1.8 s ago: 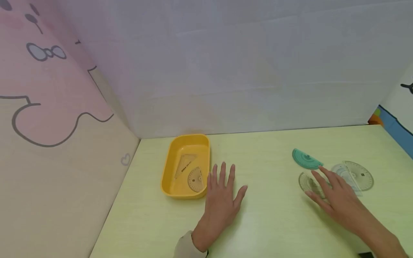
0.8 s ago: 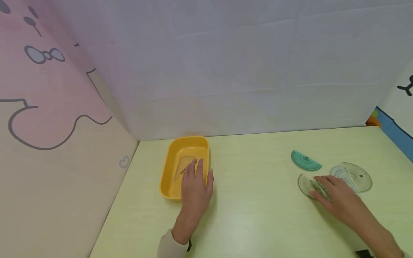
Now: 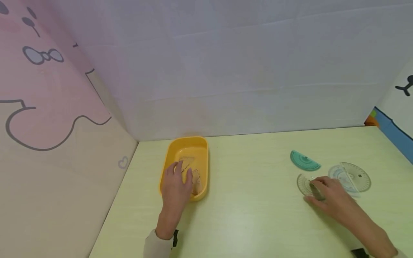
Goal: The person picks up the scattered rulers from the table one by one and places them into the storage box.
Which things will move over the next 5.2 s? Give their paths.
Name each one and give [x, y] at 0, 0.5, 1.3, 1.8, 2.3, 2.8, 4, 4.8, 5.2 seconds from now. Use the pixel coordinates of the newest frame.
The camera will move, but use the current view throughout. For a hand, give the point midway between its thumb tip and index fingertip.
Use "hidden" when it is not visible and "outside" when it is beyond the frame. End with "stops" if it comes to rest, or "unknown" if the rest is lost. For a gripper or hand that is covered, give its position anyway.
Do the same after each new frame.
yellow storage box: [185, 168] [185, 168] [185, 168] [185, 169] [186, 169] [186, 168] [190, 169] [194, 170] [195, 170]
left hand: [185, 166] [175, 165] [166, 168] [165, 170] [163, 172] [162, 174] [167, 173] [170, 174] [171, 173]

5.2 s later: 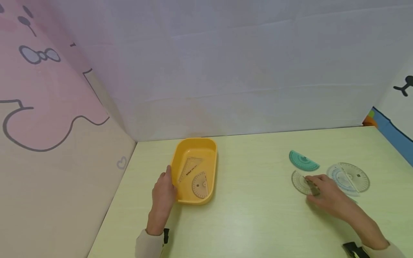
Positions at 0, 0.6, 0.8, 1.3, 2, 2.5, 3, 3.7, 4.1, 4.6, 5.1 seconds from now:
yellow storage box: [194, 171] [197, 171] [198, 171] [202, 172] [206, 174] [210, 175] [218, 176] [229, 178] [233, 178] stops
clear gray protractor: [303, 184] [302, 184] [302, 184] [301, 184] [302, 184] [302, 187] [301, 189] [300, 183] [296, 180] [288, 177] [275, 176]
left hand: [170, 174] [172, 174] [174, 174] [177, 174] [181, 175] [185, 177] [192, 180] [203, 184] [208, 186] stops
right hand: [305, 187] [301, 185] [302, 184] [302, 184] [302, 184] [303, 186] [304, 185] [302, 180] [300, 176] [291, 173] [279, 172]

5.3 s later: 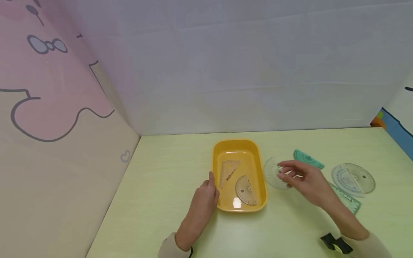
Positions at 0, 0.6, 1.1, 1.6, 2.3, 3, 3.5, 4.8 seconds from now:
clear gray protractor: [274, 174] [261, 177] [253, 179] [246, 187] [239, 189] [235, 190] [234, 192] [233, 198]
right hand: [278, 170] [263, 173] [255, 177] [246, 181] [239, 186] [234, 189] [233, 191] [235, 196]

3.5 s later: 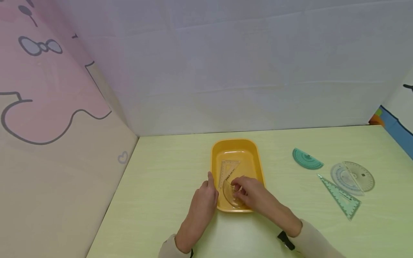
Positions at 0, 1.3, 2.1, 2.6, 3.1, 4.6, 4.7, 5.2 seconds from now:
right hand: [232, 191] [235, 197] [234, 193] [237, 189] [242, 183] [273, 161] [275, 161] [287, 158]

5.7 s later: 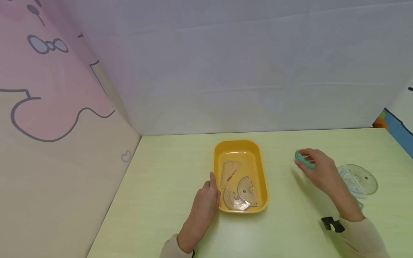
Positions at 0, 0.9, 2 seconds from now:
right hand: [297, 157] [304, 156] [308, 160]

